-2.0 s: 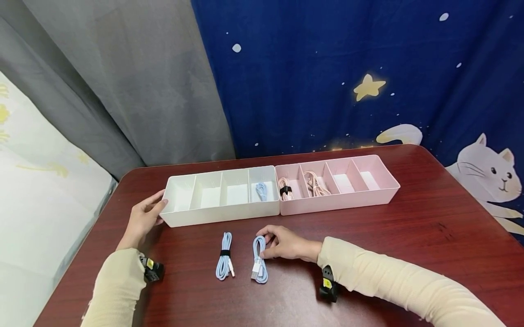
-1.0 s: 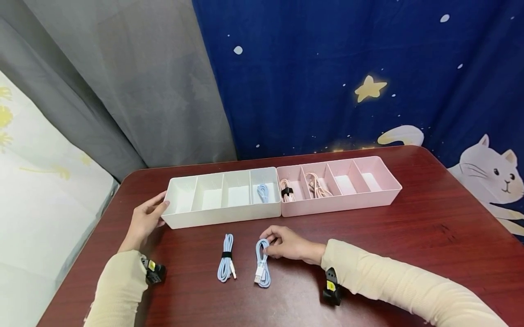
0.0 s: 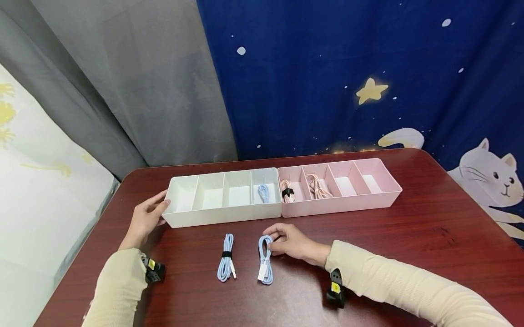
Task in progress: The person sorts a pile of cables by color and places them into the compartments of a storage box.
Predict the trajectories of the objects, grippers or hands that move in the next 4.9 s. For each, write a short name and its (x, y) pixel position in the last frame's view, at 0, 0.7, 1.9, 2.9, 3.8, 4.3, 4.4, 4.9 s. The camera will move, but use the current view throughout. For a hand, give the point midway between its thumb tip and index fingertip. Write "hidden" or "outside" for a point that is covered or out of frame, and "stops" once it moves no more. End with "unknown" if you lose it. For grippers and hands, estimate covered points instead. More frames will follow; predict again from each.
coiled light blue cable: (265, 260) (264, 260) (264, 257) (260, 239) (257, 225) (253, 205) (251, 202) (246, 192)
right hand: (261, 243) (261, 243) (258, 242) (253, 223) (249, 209) (247, 190) (244, 187) (240, 178)

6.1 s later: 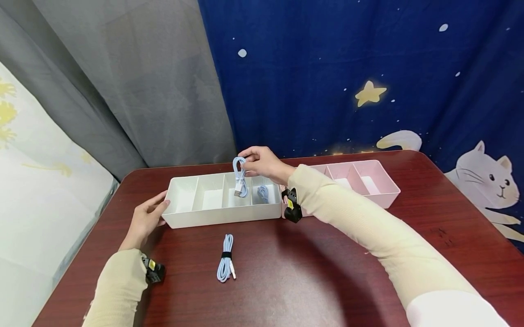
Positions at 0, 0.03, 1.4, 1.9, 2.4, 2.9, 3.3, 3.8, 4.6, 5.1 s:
coiled light blue cable: (240, 178) (240, 178) (241, 182) (238, 187) (236, 190) (234, 192) (233, 193) stops
right hand: (234, 162) (234, 162) (234, 169) (231, 174) (230, 180) (228, 184) stops

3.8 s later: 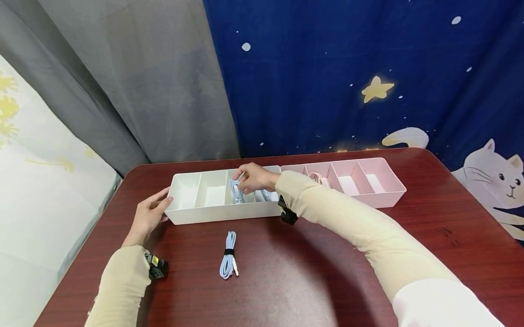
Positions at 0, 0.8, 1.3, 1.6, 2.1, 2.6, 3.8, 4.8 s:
right hand: (231, 186) (233, 182) (233, 182) (234, 183) (236, 188) (242, 196) (236, 229) (233, 238)

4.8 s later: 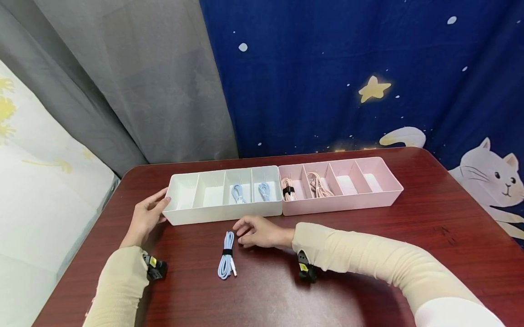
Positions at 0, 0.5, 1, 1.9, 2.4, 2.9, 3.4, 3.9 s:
right hand: (231, 238) (224, 242) stops

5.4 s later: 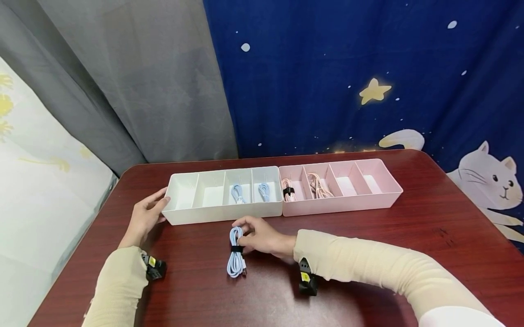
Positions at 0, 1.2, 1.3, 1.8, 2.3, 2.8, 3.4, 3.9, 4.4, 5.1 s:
light blue cable with black strap: (237, 253) (239, 244) (239, 241) (227, 228) (221, 218) (212, 207) (212, 191) (212, 184) (208, 183) (205, 184)
right hand: (230, 236) (231, 226) (230, 223) (219, 210) (211, 200) (203, 189) (202, 174) (202, 167) (198, 165) (195, 168)

